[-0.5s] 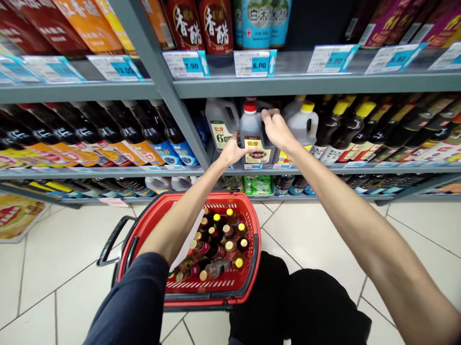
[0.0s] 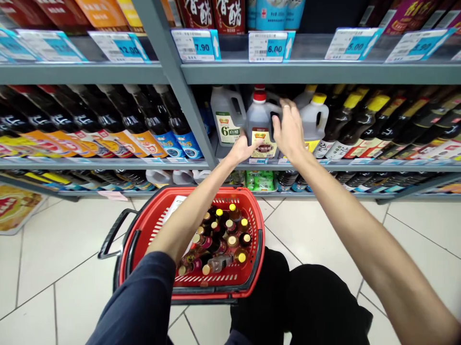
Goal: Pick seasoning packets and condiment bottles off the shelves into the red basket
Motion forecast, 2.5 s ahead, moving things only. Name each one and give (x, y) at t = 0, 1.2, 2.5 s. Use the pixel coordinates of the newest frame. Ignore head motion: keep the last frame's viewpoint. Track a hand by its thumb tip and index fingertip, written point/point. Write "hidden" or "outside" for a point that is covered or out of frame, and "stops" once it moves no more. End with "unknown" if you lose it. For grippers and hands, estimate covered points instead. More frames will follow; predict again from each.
white plastic jug with green and white label: (176, 213) (176, 213) (168, 226)
left hand: (259, 142)/(253, 135) (259, 145)/(255, 143) (154, 233)/(153, 229)
right hand: (274, 118)/(273, 109) (279, 118)/(282, 113) (202, 220)/(199, 209)

